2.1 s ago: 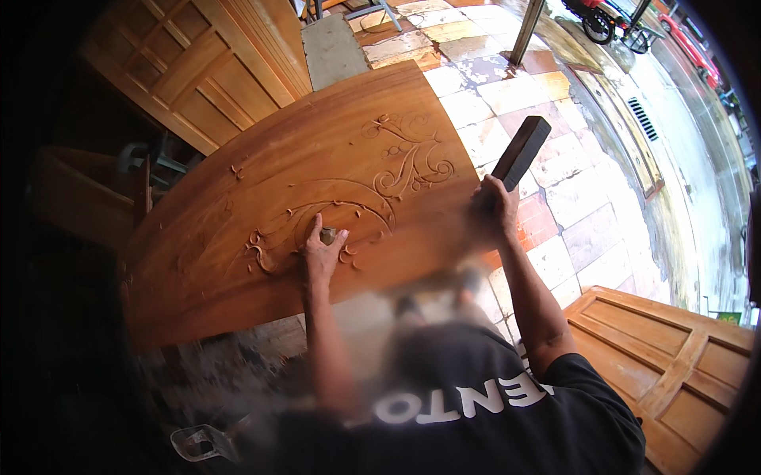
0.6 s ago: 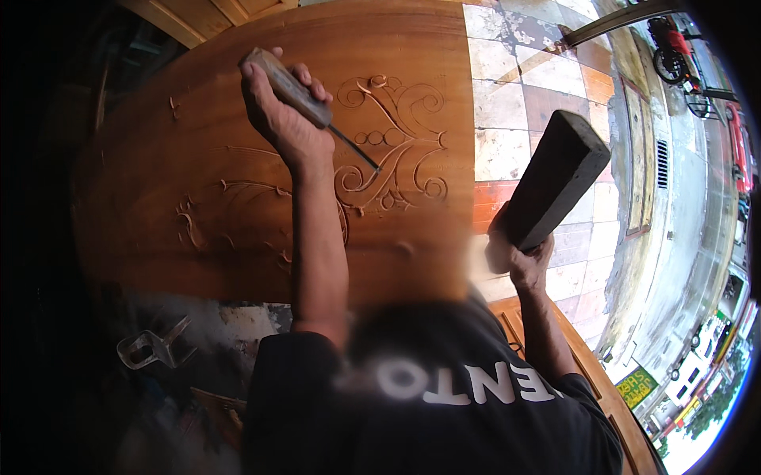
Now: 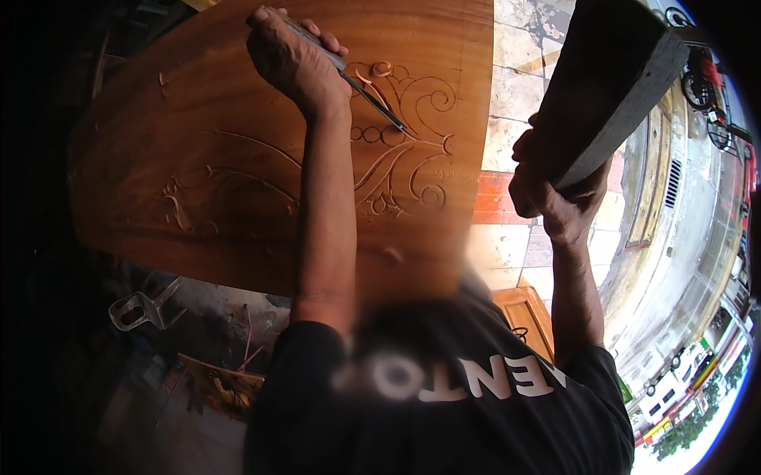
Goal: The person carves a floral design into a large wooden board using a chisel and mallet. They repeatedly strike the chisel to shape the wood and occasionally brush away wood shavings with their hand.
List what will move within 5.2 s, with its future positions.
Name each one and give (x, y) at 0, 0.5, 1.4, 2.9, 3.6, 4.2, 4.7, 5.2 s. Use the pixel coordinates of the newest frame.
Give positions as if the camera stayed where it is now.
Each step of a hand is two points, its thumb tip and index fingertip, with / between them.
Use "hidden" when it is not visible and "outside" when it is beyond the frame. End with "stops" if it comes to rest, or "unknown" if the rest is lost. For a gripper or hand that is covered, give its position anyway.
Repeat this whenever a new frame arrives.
wood-handled chisel: (335, 64) (385, 66) (417, 59) (422, 75) (485, 197) (487, 198) (488, 174) (490, 157)
dark wooden block mallet: (594, 101) hidden hidden (580, 125) (579, 245) (602, 284) (575, 208) (578, 191)
left hand: (259, 11)/(290, 13) outside outside (470, 73)/(459, 54) (525, 253)/(526, 206) (519, 249)/(517, 209) (534, 222)/(529, 185) (546, 201)/(541, 169)

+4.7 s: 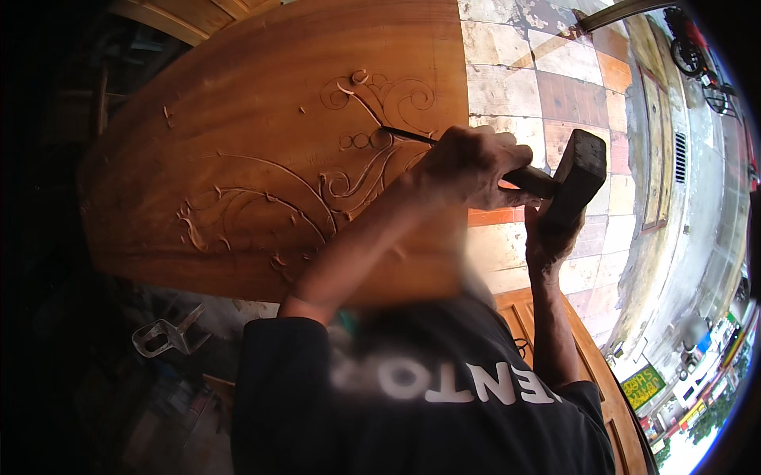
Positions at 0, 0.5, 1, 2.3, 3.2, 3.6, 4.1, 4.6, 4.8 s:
wood-handled chisel: (476, 162) (477, 145) (479, 132) (440, 76) (408, 59) (386, 52) (353, 53) (321, 74) (315, 80)
dark wooden block mallet: (572, 184) (575, 168) (604, 176) (586, 70) (524, 8) outside outside outside (294, 21)
left hand: (529, 201)/(518, 166) (538, 180)/(528, 149) (544, 163)/(533, 129) (508, 18)/(507, 49) outside/(456, 13) outside outside/(347, 10) (266, 13)/(296, 33) (261, 28)/(285, 44)
right hand: (526, 199)/(568, 180) (536, 195)/(573, 179) (553, 183)/(585, 166) (559, 49)/(580, 14) (518, 9)/outside outside outside outside outside

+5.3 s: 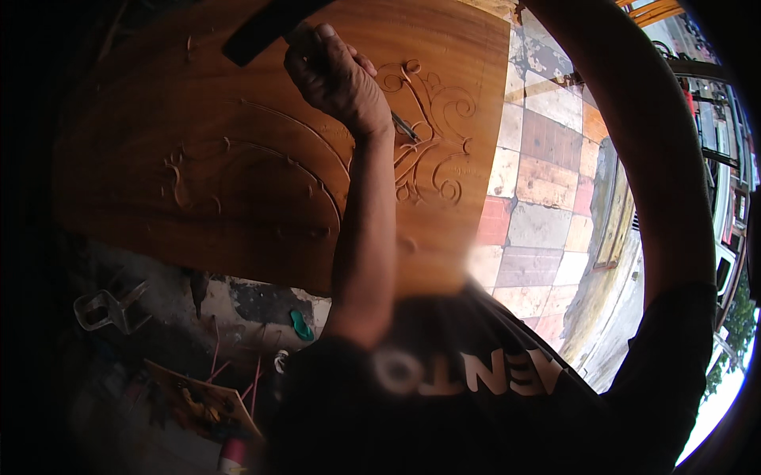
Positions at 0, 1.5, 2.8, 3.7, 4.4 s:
wood-handled chisel: (351, 85) (351, 84) (452, 67) (490, 95) (494, 128)
dark wooden block mallet: (276, 24) (537, 170) (555, 105) (590, 107) (575, 137)
left hand: (325, 26)/(324, 36) (369, 62)/(326, 35) (503, 34)/(496, 17) (546, 82)/(540, 80) (542, 137)/(536, 118)
right hand: outside (514, 207)/(544, 174) (532, 62)/(537, 17) (568, 92)/(600, 67) (553, 167)/(589, 146)

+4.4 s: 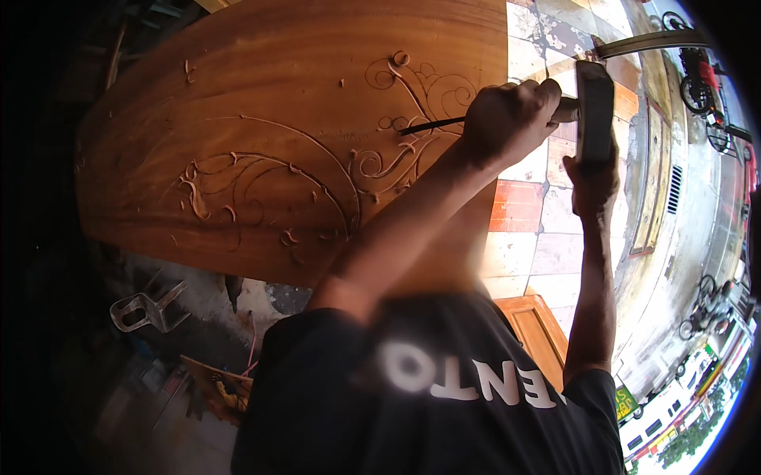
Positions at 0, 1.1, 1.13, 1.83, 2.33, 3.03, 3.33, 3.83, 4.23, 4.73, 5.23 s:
wood-handled chisel: (499, 115) (474, 185) (470, 187) (434, 203) (428, 213) (435, 206) (433, 204) (463, 189) (475, 185) (496, 146) (502, 129)
dark wooden block mallet: (593, 119) (568, 220) (572, 225) (558, 288) (563, 337) (498, 300) (473, 280) (530, 290) (532, 226) (604, 213) (601, 151)
left hand: (554, 121)/(543, 101) (530, 231)/(505, 207) (523, 238)/(500, 214) (465, 266)/(452, 246) (451, 279)/(438, 255) (458, 256)/(454, 242) (458, 246)/(451, 235) (496, 232)/(495, 222) (519, 228)/(508, 212) (550, 166)/(540, 154) (569, 138)/(554, 156)
right hand: (572, 154)/(610, 128) (532, 223)/(570, 207) (534, 226)/(571, 210) (515, 286)/(552, 282) (506, 315)/(537, 307) (483, 305)/(531, 269) (482, 297)/(515, 260) (513, 258)/(538, 247) (509, 227)/(539, 222) (547, 202)/(582, 197) (593, 173)/(609, 152)

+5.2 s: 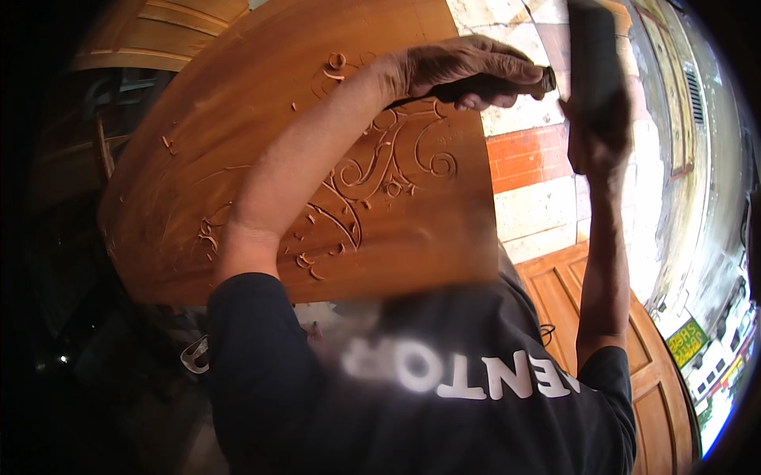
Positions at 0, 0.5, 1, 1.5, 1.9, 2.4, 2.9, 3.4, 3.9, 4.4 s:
wood-handled chisel: (464, 91) (429, 66) (393, 41) (367, 37) (339, 42) (294, 67) (274, 119) (254, 230) (392, 176) (286, 64)
dark wooden block mallet: (594, 77) (596, 77) (558, 8) outside outside outside outside (342, 18) (579, 155) (572, 158)
left hand: (542, 76)/(538, 101) (508, 13)/(510, 36) outside outside outside (230, 13)/(263, 28) (204, 85)/(224, 87) (205, 220)/(232, 172) (452, 154)/(423, 107) (215, 26)/(239, 22)
right hand: (591, 107)/(605, 76) (576, 53)/(614, 32) (526, 0)/outside unknown

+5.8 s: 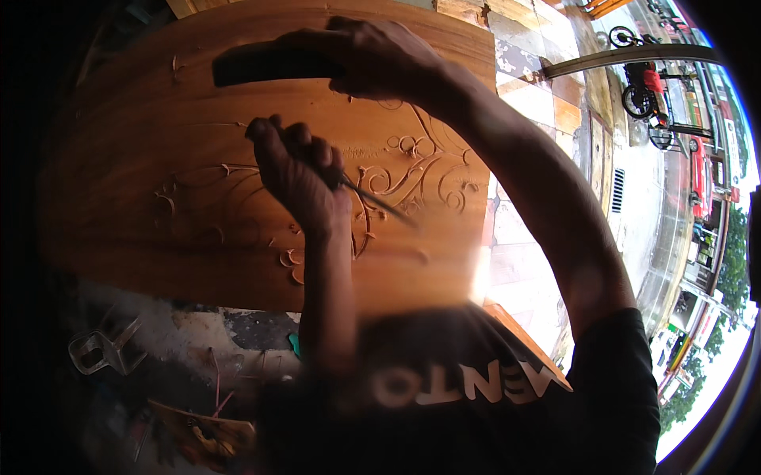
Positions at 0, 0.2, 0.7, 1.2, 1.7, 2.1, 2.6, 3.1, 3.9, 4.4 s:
wood-handled chisel: (333, 176) (326, 186) (402, 223) (232, 270) (237, 256) (254, 265) (178, 207) (237, 255) (379, 260) (431, 238)
dark wooden block mallet: (291, 62) (434, 92) (481, 259) (453, 235) (480, 226) (502, 240) (508, 262) (507, 270) (524, 291) (493, 344)
left hand: (263, 121)/(286, 118) (357, 177)/(339, 150) (415, 239)/(427, 192) (255, 268)/(213, 245) (261, 257)/(216, 235) (276, 266)/(230, 241) (195, 180)/(186, 137) (254, 268)/(250, 239) (430, 277)/(413, 259) (467, 296)/(454, 270)
right hand: (335, 83)/(293, 37) (422, 148)/(455, 80) (429, 259)/(441, 239) (411, 261)/(418, 234) (434, 254)/(438, 232) (451, 248)/(466, 219) (468, 249)/(495, 226) (458, 254)/(474, 238) (479, 312)/(498, 271) (445, 342)/(466, 332)

